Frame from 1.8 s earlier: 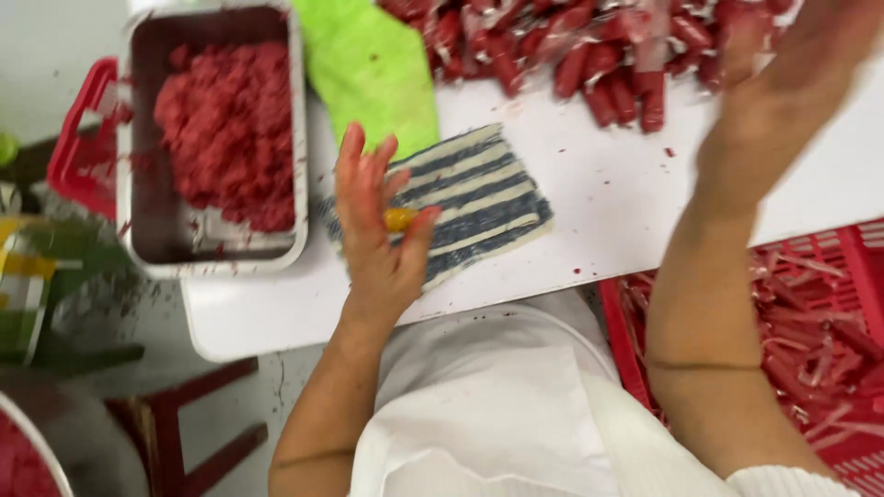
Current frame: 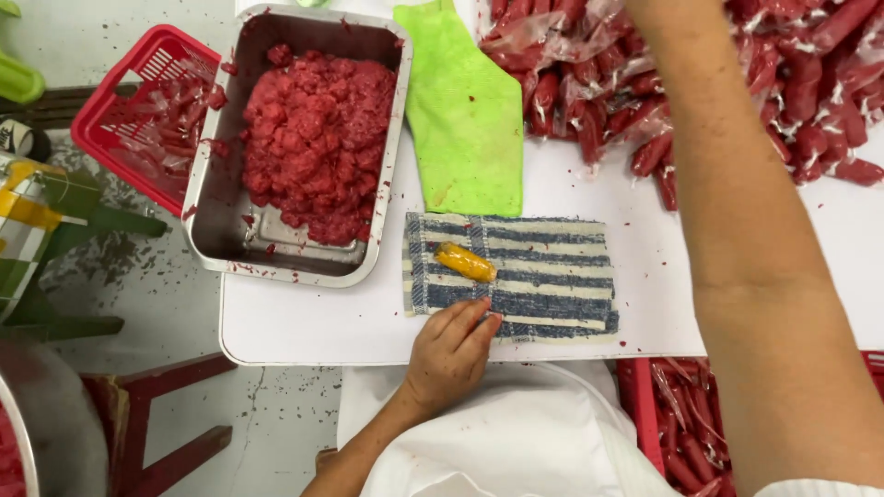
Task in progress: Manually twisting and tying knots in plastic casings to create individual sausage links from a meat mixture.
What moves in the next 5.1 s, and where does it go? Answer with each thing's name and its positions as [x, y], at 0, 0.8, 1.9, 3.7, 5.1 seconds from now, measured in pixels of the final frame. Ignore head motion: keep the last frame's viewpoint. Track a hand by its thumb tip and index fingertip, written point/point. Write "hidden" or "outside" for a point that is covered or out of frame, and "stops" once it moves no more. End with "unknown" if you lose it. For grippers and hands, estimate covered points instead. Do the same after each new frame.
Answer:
small yellow tool: [466, 261] [466, 261] [466, 261] hidden [475, 204]
red sausage in plastic casing: hidden [578, 66] [510, 369] [578, 323] [529, 284]
left hand: [493, 330]/[500, 316] [482, 327]/[490, 319] [512, 350]/[538, 361] unknown
right hand: [581, 19]/[572, 11] [578, 67]/[570, 64] [593, 284]/[562, 278] [600, 280]/[603, 297] [516, 330]/[507, 318]

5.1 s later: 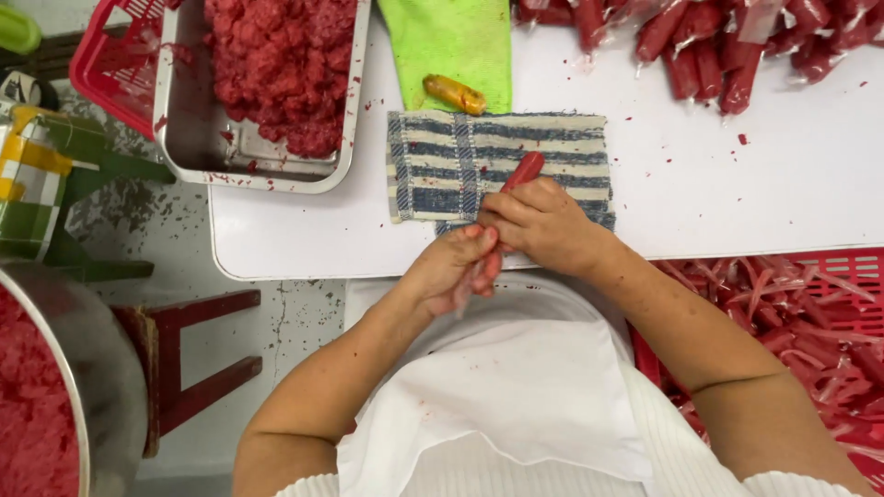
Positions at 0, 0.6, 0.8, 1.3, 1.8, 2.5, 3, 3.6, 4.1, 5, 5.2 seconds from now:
small yellow tool: [454, 94] [454, 94] [454, 94] [454, 94] [454, 94] [454, 94] [454, 94] [454, 94] [454, 94] [476, 138] [481, 148]
red sausage in plastic casing: [517, 182] [507, 222] [493, 153] [521, 193] [517, 166] [523, 152] hidden hidden hidden hidden hidden
red sausage in plastic casing: hidden hidden hidden hidden hidden hidden hidden [537, 156] [497, 207] [573, 172] [572, 174]
left hand: [496, 233]/[502, 248] [537, 228]/[535, 235] [529, 194]/[531, 207] [521, 225]/[514, 220] [530, 210]/[512, 184] [538, 155]/[542, 146] outside [553, 49]/[527, 25] [467, 74]/[471, 127] unknown
right hand: [500, 228]/[493, 219] [551, 206]/[553, 195] [535, 165]/[542, 162] [523, 191]/[524, 212] [513, 176]/[517, 164] [514, 161]/[526, 114] [705, 355]/[709, 335] [581, 53]/[586, 75] [501, 173]/[503, 195] [635, 124]/[623, 147] [634, 124]/[624, 146]

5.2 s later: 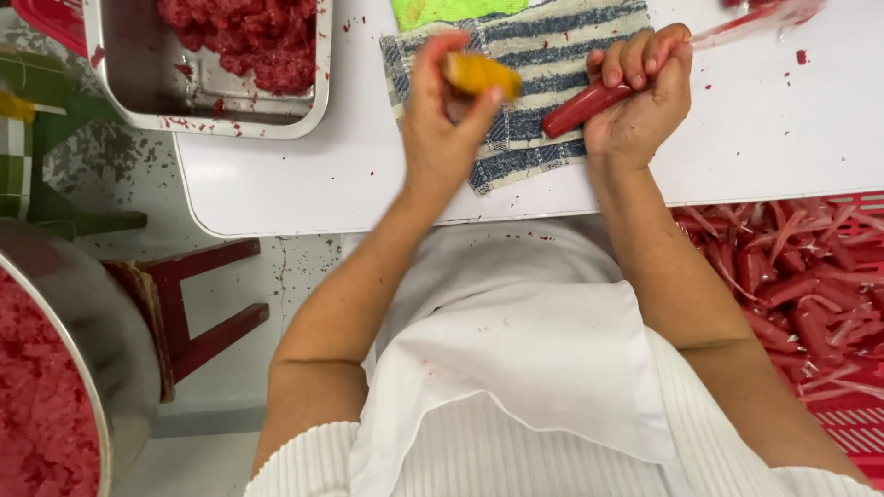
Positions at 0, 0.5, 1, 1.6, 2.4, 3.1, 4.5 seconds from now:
small yellow tool: [481, 76] [490, 107] [528, 132] [437, 21] stops
red sausage in plastic casing: [588, 105] [588, 104] [585, 105] [556, 92] [500, 220] [476, 100] [541, 130]
left hand: [500, 88]/[470, 42] [497, 126]/[459, 33] [507, 152]/[523, 121] [583, 77]/[555, 106] [481, 257]/[479, 262] [518, 146]/[525, 156] [535, 132]/[547, 119]
right hand: [668, 38]/[654, 68] [656, 45]/[653, 69] [655, 43]/[649, 68] [554, 122]/[537, 145] [509, 247]/[487, 254] [514, 118]/[518, 114] [525, 132]/[552, 96]

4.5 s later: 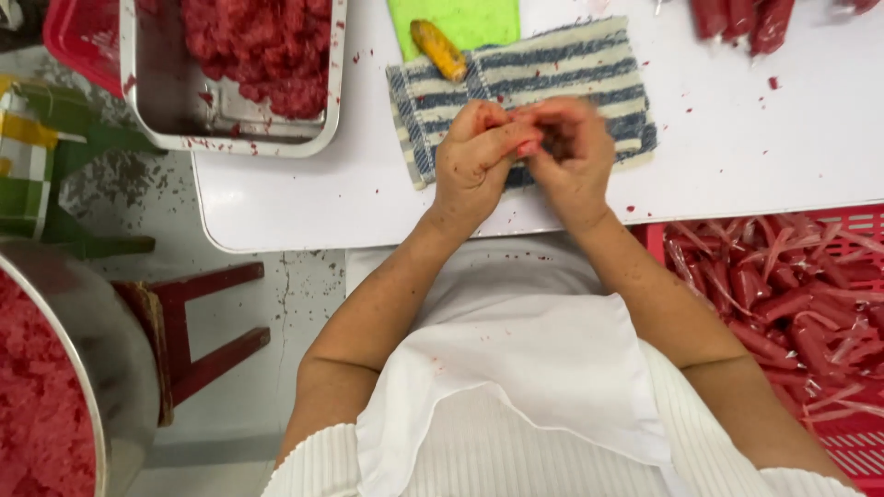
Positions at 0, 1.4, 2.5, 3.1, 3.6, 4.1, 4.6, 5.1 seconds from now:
red sausage in plastic casing: hidden [621, 65] [538, 218] [521, 204] [517, 107] [503, 146] [486, 153] [453, 200]
left hand: [531, 142]/[541, 130] outside [519, 57]/[517, 34] [543, 91]/[540, 135] [531, 120]/[514, 81] [517, 162]/[509, 161] [497, 163]/[487, 175] [492, 202]/[477, 189]
right hand: [521, 142]/[545, 110] outside [530, 180]/[530, 196] [539, 178]/[532, 190] [537, 84]/[523, 71] [533, 155]/[512, 113] [512, 159]/[513, 145] [463, 173]/[455, 174]

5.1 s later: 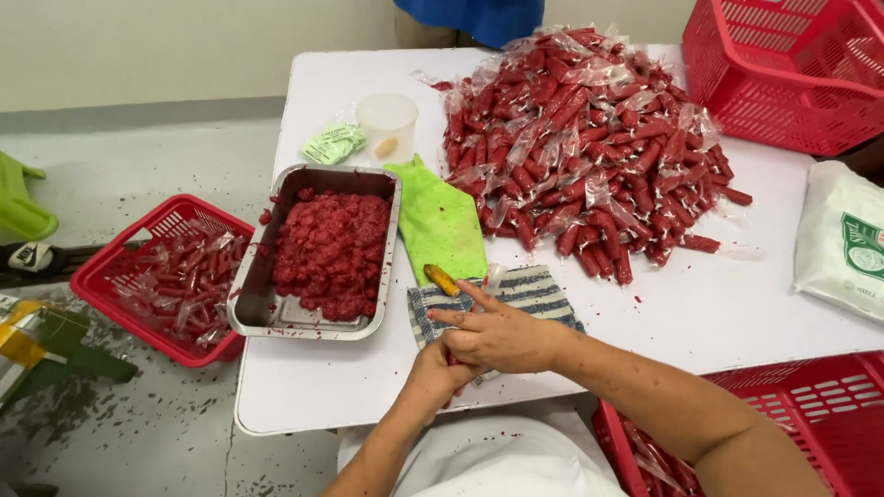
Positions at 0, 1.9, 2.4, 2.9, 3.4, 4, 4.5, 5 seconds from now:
red sausage in plastic casing: hidden [335, 443] [371, 416] [464, 333] [508, 323] [497, 362] [499, 363] [519, 332]
left hand: [485, 365]/[472, 358] [338, 444]/[344, 458] [375, 380]/[378, 405] [469, 341]/[480, 332] [472, 168]/[453, 123] [510, 306]/[520, 290] [524, 294]/[530, 295] [526, 303]/[503, 250]

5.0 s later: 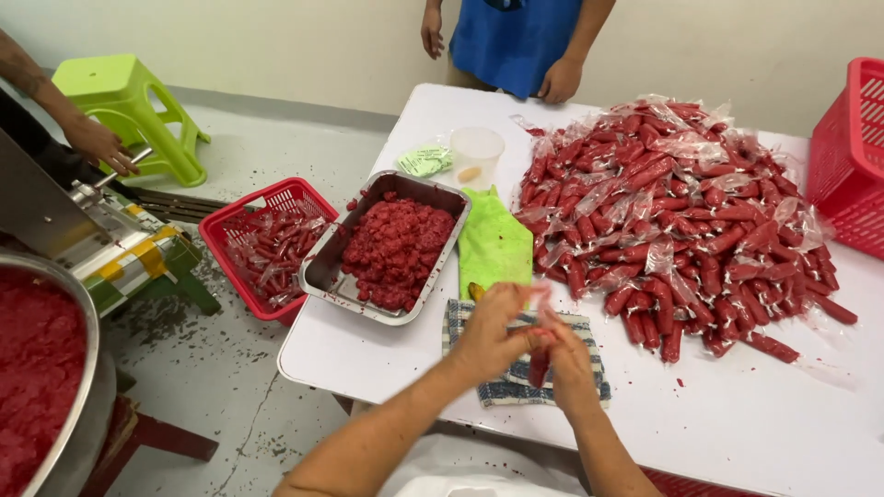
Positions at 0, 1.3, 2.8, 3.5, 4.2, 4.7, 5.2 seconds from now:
red sausage in plastic casing: [539, 362] [501, 385] [528, 364] [529, 355] hidden hidden hidden
left hand: [549, 330]/[544, 277] [497, 411]/[491, 417] [536, 390]/[522, 366] [528, 356]/[533, 351] [558, 386]/[579, 353] [496, 367]/[509, 365] [436, 354]/[439, 319]
right hand: [554, 331]/[535, 309] [512, 404]/[505, 410] [536, 371]/[524, 372] [520, 355]/[522, 334] outside [688, 397]/[679, 383] [603, 407]/[609, 373]

